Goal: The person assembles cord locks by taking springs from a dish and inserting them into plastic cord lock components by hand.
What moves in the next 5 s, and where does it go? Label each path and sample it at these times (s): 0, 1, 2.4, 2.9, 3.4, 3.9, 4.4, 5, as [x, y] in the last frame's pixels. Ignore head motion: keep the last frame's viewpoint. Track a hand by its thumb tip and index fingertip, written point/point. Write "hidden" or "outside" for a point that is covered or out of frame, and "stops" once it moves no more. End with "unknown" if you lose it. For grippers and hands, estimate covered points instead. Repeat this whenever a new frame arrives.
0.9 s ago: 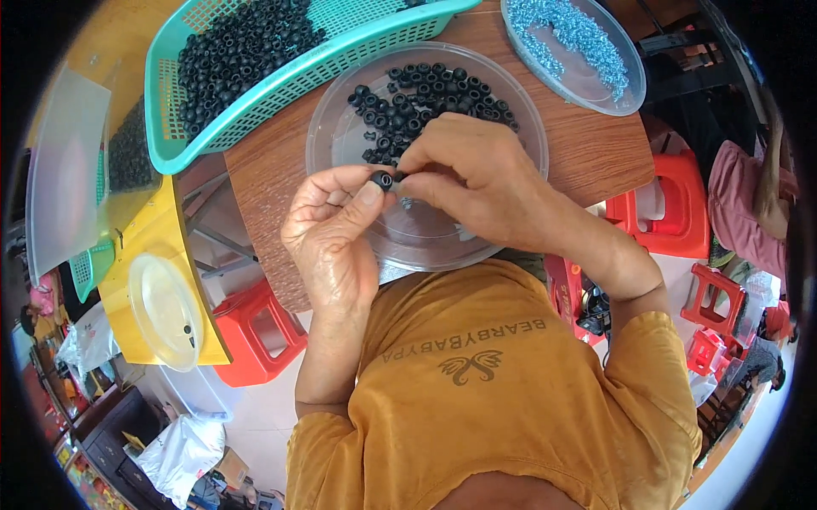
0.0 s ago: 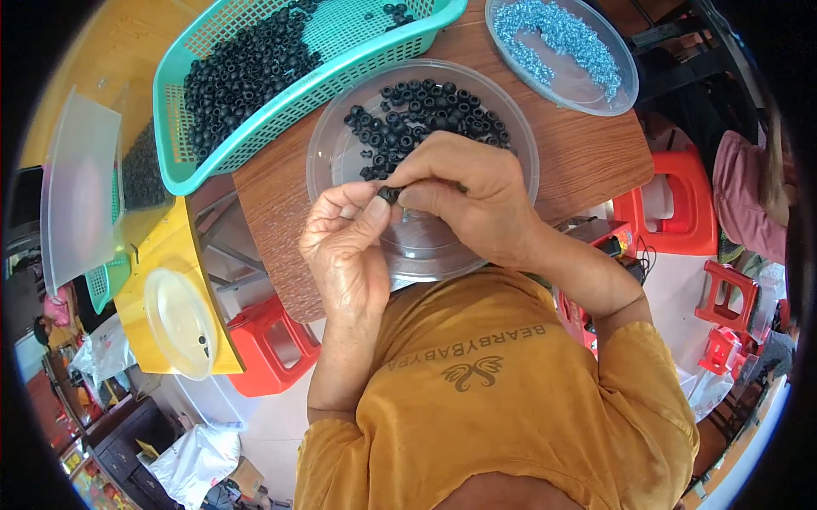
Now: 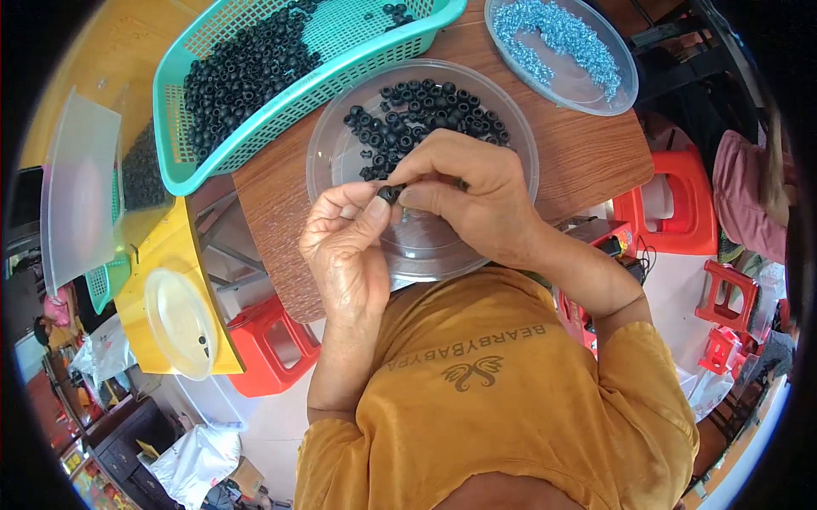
black round cord lock body: hidden hidden hidden hidden hidden [369, 152] [391, 164] [375, 193]
left hand: [379, 205]/[364, 193] [393, 204]/[372, 194] [399, 203]/[398, 168] [409, 147]/[405, 130] [399, 160]/[408, 139] [367, 152]/[370, 137] [378, 170]/[372, 159] [370, 201]/[349, 182]
right hand: [410, 202]/[404, 189] [413, 197]/[409, 180] [429, 181]/[407, 166] outside outside outside [409, 172]/[405, 151] [394, 196]/[387, 183]

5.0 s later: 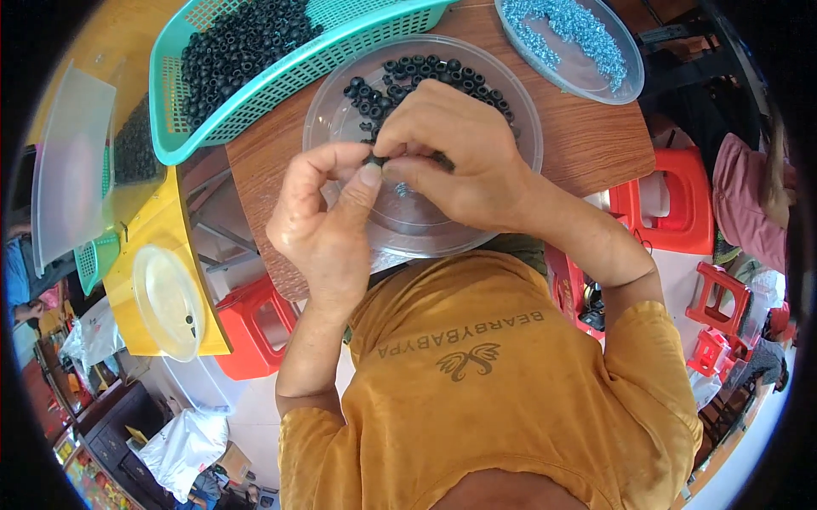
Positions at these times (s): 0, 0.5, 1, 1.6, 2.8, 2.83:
black round cord lock body: [374, 161] [332, 166] [344, 188] hidden [384, 179] [383, 179]
left hand: [368, 170]/[348, 149] [320, 176]/[315, 155] [340, 197]/[328, 176] [386, 202]/[387, 181] [374, 183]/[365, 169] [373, 183]/[364, 169]
right hand: [394, 165]/[388, 150] [398, 178]/[387, 169] [411, 197]/[407, 185] [406, 197]/[401, 186] [412, 194]/[410, 181] [412, 194]/[409, 181]

